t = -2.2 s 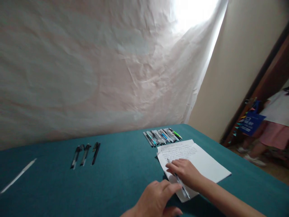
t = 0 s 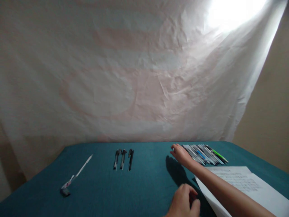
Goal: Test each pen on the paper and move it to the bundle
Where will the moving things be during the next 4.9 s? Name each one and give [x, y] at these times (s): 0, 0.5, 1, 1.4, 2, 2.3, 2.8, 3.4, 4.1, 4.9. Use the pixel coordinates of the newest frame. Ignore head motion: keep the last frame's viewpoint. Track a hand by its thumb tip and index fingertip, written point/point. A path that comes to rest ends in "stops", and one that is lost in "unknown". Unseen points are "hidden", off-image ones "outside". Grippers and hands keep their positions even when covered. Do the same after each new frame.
black pen barrel: [131, 160] [139, 164] [148, 168] [156, 171] [154, 181] [154, 186] [156, 186] [163, 182] [169, 182] [170, 182]
black pen cap: [130, 153] [133, 153] [138, 154] [156, 166] [164, 174] stops
thin ink refill: hidden hidden hidden hidden hidden hidden [169, 173] [170, 167] [185, 153] [185, 153]
left hand: [197, 207]/[198, 197] [139, 156]/[138, 154] [138, 158]/[140, 157] [154, 173]/[157, 170] [157, 186]/[156, 169] [155, 192]/[154, 184] [152, 192]/[158, 189] [170, 189]/[172, 184] [175, 189]/[176, 183] [175, 191]/[177, 183]
right hand: [172, 153]/[172, 150] [167, 172]/[165, 173] [168, 174]/[165, 176] [169, 173]/[166, 175] [167, 179]/[164, 177] [167, 178]/[166, 180] [170, 169]/[168, 171] [173, 168]/[170, 173] [191, 145]/[187, 147] [193, 144]/[188, 146]

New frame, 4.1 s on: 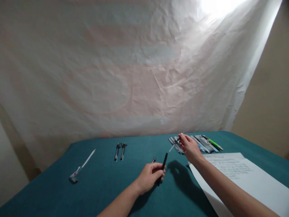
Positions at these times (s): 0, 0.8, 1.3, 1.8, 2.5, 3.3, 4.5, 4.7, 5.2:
black pen barrel: [163, 168] [163, 168] [164, 168] [163, 167] [146, 151] [149, 157] [156, 163] [156, 164] [158, 166]
thin ink refill: [177, 142] [175, 142] [175, 142] [172, 146] hidden hidden hidden hidden hidden
gold pen tip: hidden hidden hidden hidden hidden hidden [167, 151] [166, 154] [168, 159]
left hand: [165, 173]/[168, 168] [165, 174]/[168, 168] [166, 174]/[168, 168] [166, 173]/[169, 168] [148, 149]/[149, 149] [151, 156]/[153, 157] [158, 165]/[159, 164] [158, 165]/[160, 165] [159, 168]/[161, 167]
right hand: [181, 134]/[179, 136] [182, 133]/[179, 135] [180, 134]/[178, 137] [175, 137]/[174, 141] [156, 170]/[148, 163] [155, 177]/[153, 178] [168, 152]/[165, 147] [167, 155]/[163, 149] [165, 154]/[163, 154]

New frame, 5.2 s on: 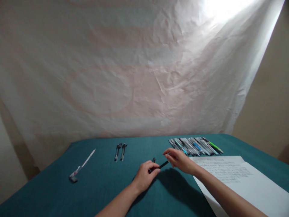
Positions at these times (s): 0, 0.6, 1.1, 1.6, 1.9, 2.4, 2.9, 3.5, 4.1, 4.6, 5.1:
black pen barrel: [159, 168] [158, 166] [158, 166] [160, 167] [170, 158] [258, 167] [267, 173] stops
gold pen tip: [169, 160] [168, 159] [168, 159] [192, 162] [208, 164] [236, 167] [242, 174] [246, 176] [247, 177] [246, 177] [249, 178]
left hand: [160, 169]/[162, 169] [159, 168]/[161, 168] [159, 168]/[161, 167] [160, 169]/[162, 170] [163, 167]/[164, 161] [199, 200]/[200, 188] [223, 216]/[224, 199] stops
right hand: [166, 156]/[164, 156] [167, 157]/[170, 163] [168, 159]/[171, 166] [166, 166]/[167, 167] [179, 159]/[177, 158] [239, 165]/[237, 168] [245, 172]/[248, 177] [248, 174]/[253, 179] [250, 174]/[253, 180] stops

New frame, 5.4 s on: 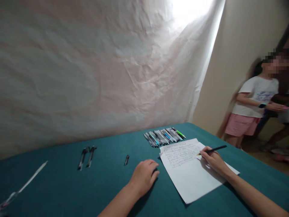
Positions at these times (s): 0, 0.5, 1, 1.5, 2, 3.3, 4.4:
black pen barrel: [213, 150] [164, 158] [143, 182] [144, 180] [145, 183] [140, 143] [146, 144]
black pen cap: [126, 160] [127, 158] [128, 158] [132, 161] [137, 165] [138, 138] [143, 139]
gold pen tip: [199, 154] [151, 151] [129, 166] hidden hidden hidden hidden
left hand: [158, 172]/[161, 167] [127, 162]/[128, 157] [125, 152]/[126, 152] [129, 154]/[129, 155] [134, 156]/[134, 157] [102, 157]/[103, 152] [87, 161]/[91, 159]
right hand: [201, 152]/[203, 156] [156, 157]/[153, 154] [140, 181]/[134, 183] [140, 178]/[135, 180] [140, 180]/[137, 182] [145, 145]/[144, 146] [101, 148]/[102, 146]

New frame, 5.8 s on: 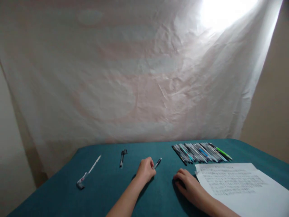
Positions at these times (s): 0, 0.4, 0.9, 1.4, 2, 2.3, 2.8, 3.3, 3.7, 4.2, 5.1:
clear pen with black grip: [154, 168] [168, 170] [167, 167] [170, 169] [169, 168] [167, 168] [170, 168] stops
thin ink refill: hidden hidden [187, 157] [191, 151] hidden hidden hidden hidden hidden hidden hidden
small metal pen tip: hidden hidden [178, 182] [178, 182] [178, 182] [180, 172] [185, 156] [182, 160] [182, 163] [184, 167] [182, 168]
left hand: [152, 170]/[154, 168] [169, 174]/[165, 168] [170, 173]/[172, 168] [170, 174]/[174, 169] [169, 173]/[173, 168] [168, 171]/[171, 166] [170, 173]/[173, 168] [170, 174]/[175, 169] [170, 174]/[175, 169] [171, 175]/[177, 170] [168, 172]/[175, 168]
right hand: [179, 183]/[174, 182] [177, 169]/[173, 167] [190, 154]/[188, 159] [195, 150]/[194, 154] [181, 169]/[180, 169] [179, 183]/[177, 187] [187, 158]/[185, 156] [185, 161]/[182, 159] [183, 164]/[181, 161] [182, 164]/[187, 171] [182, 168]/[181, 166]

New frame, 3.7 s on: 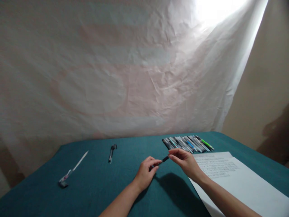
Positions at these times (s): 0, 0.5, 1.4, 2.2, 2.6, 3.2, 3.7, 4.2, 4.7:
clear pen with black grip: [159, 163] [160, 164] [159, 163] [160, 163] [159, 162] [159, 164] [159, 164] [162, 165] [202, 150]
small metal pen tip: [169, 156] [171, 159] [169, 160] [171, 161] [170, 161] hidden hidden [175, 166] [200, 167]
left hand: [158, 167]/[163, 162] [159, 167]/[165, 162] [156, 165]/[163, 161] [155, 165]/[162, 161] [155, 165]/[162, 161] [156, 166]/[161, 162] [156, 166]/[162, 162] [158, 167]/[163, 164] [164, 172]/[169, 167]
right hand: [170, 156]/[169, 154] [170, 157]/[174, 163] [170, 160]/[169, 159] [172, 158]/[175, 167] [171, 162]/[172, 164] [171, 165]/[172, 166] [172, 164]/[173, 165] [170, 171]/[169, 164] [195, 156]/[196, 159]

